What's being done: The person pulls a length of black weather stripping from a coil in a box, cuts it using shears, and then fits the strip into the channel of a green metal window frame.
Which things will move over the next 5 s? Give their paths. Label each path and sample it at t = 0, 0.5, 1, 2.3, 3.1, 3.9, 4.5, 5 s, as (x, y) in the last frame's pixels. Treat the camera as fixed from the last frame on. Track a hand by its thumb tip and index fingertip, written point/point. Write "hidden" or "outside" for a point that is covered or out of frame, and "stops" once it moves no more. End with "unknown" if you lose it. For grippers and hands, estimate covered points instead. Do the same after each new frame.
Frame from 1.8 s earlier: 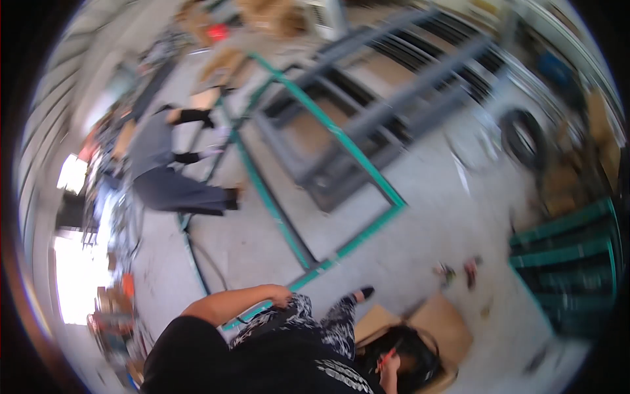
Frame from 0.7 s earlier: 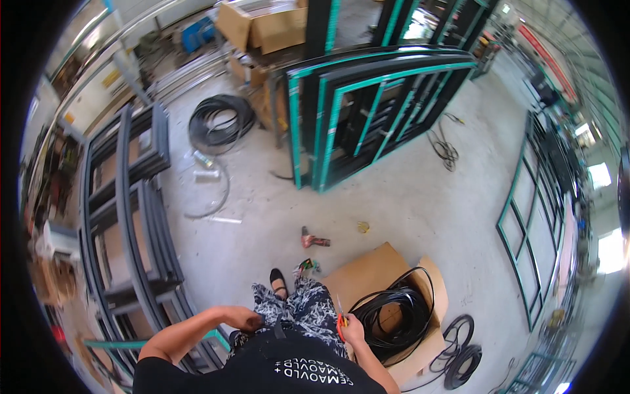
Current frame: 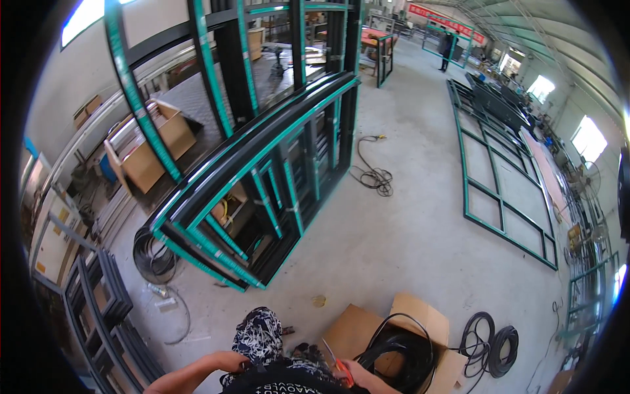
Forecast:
red and orange handled scissors: (340, 366) hidden hidden (373, 211) (290, 295) (287, 310) hidden hidden
left hand: (242, 371)/(248, 368) (287, 287)/(286, 290) (297, 237)/(298, 239) (403, 299)/(402, 298) (385, 326)/(392, 327) (377, 329)/(380, 327) stops
right hand: (332, 375)/(332, 368) (347, 335)/(345, 335) (382, 247)/(379, 250) (374, 214)/(381, 221) (292, 295)/(288, 297) (291, 308)/(285, 310) (309, 328)/(305, 331) (328, 356)/(326, 363)

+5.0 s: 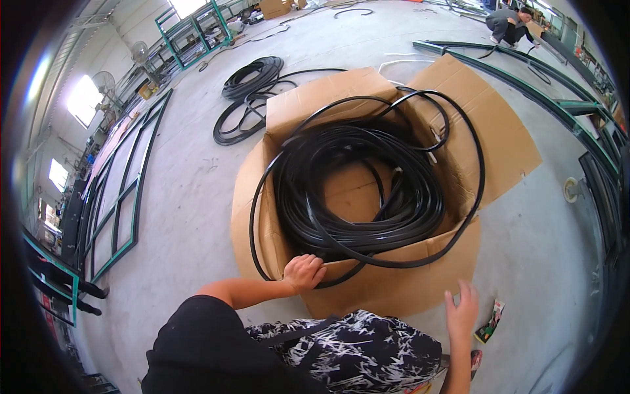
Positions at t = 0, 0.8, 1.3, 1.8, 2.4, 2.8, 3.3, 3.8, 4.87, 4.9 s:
long coiled black weather stripping: (356, 189) (356, 197) (447, 160) (504, 255) (493, 268) (480, 245) (480, 280) (466, 371) outside outside
left hand: (324, 268)/(319, 266) (291, 129)/(286, 127) (495, 238)/(501, 227) (518, 341)/(561, 312) (466, 374)/(470, 371) (460, 364)/(459, 363) (480, 375)/(482, 373) outside outside outside
right hand: (448, 296)/(461, 284) (415, 267)/(429, 244) (464, 248)/(482, 230) unknown

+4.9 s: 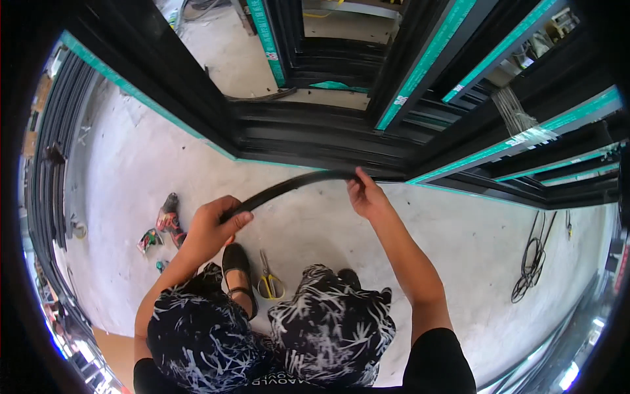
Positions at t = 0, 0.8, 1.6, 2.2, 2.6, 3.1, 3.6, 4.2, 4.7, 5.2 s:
long coiled black weather stripping: (276, 191) (283, 166) (284, 176) (251, 166) (242, 166) (272, 166) (267, 170) (189, 173) (189, 174) (200, 188)
left hand: (249, 218)/(241, 216) (252, 167)/(250, 158) (251, 175)/(247, 160) (197, 184)/(196, 180) (207, 180)/(209, 174) (240, 175)/(235, 172) (237, 174)/(232, 173) (235, 163)/(228, 167) (239, 162)/(233, 162) (254, 177)/(251, 182)
right hand: (358, 170)/(354, 174) (402, 184)/(396, 192) (409, 181)/(401, 184) (368, 193)/(368, 194) (392, 191)/(386, 183) (409, 179)/(407, 181) (409, 180)/(405, 186) (417, 180)/(412, 185) (420, 181)/(415, 184) (457, 201)/(450, 202)

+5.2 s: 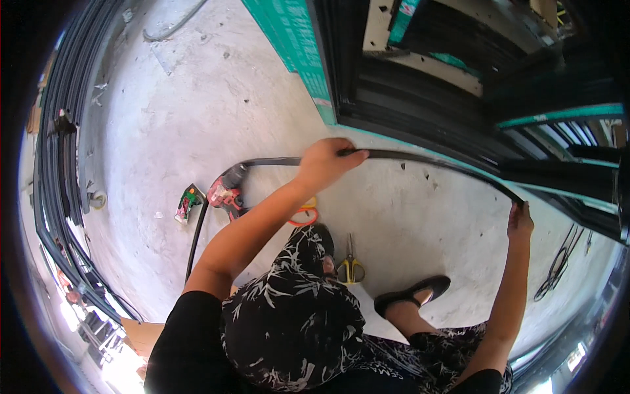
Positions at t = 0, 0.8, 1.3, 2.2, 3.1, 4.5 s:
yellow handled scissors: (350, 264) (360, 253) (394, 228) (380, 220) hidden (133, 372)
long coiled black weather stripping: (281, 161) (281, 154) (258, 215) (231, 222) (215, 208) (215, 208)
short black weather strip piece: hidden hidden hidden hidden (443, 217) (164, 366)
left hand: (362, 154)/(351, 157) (377, 166)/(360, 164) (375, 180)/(367, 186) (364, 188)/(360, 189) (434, 178)/(427, 165) (133, 359)/(134, 351)
right hand: (528, 202)/(522, 201) (359, 264)/(366, 243) (386, 237)/(384, 213) (363, 220)/(366, 208) (481, 190)/(483, 176) (159, 374)/(111, 350)

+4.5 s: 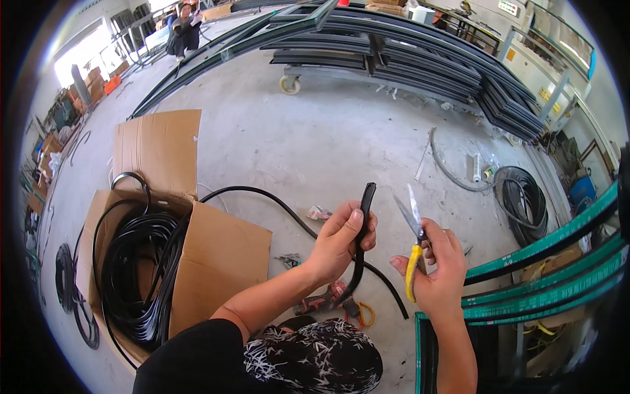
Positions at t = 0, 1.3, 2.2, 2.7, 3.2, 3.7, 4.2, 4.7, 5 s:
yellow handled scissors: (416, 246) (298, 212) (264, 195) (376, 200) (377, 255) (380, 282) (377, 300) (367, 302) (403, 295)
short black weather strip piece: (359, 251) (270, 190) (226, 188) (220, 192) (158, 105) (179, 109) (184, 119) (210, 136) (369, 212)
left hand: (357, 209)/(369, 218) (271, 194)/(267, 182) (230, 193)/(222, 181) (199, 170)/(196, 168) (170, 98)/(163, 111) (191, 104)/(183, 114) (196, 112)/(190, 123) (220, 131)/(216, 138) (373, 181)/(371, 184)
right hand: (392, 262)/(422, 225) (292, 227)/(300, 189) (260, 216)/(255, 179) (361, 200)/(368, 187) (366, 253)/(368, 243) (372, 279)/(373, 272) (367, 301)/(370, 292) (364, 304)/(361, 297) (393, 295)/(397, 289)

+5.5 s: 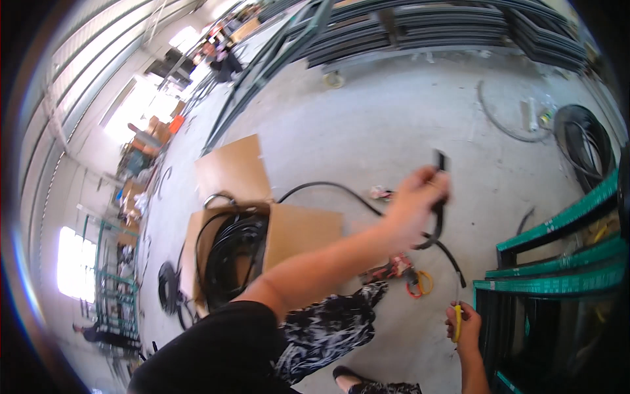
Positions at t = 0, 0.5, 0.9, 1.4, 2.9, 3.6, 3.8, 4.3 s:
yellow handled scissors: (457, 317) outside outside hidden (167, 126) (196, 89) (200, 82) (202, 80)
short black weather strip piece: (439, 209) outside (127, 349) (102, 287) (139, 110) (189, 66) (197, 63) (204, 66)
left hand: (444, 180)/(443, 186) (187, 374)/(207, 382) (124, 341)/(130, 344) (101, 285)/(103, 286) (142, 105)/(144, 106) (189, 66)/(189, 67) (196, 63)/(197, 64) (203, 65)/(203, 67)
right hand: (448, 309)/(452, 305) outside outside (165, 358)/(173, 363) (166, 125)/(169, 126) (198, 87)/(198, 90) (202, 80)/(202, 83) (204, 79)/(204, 82)

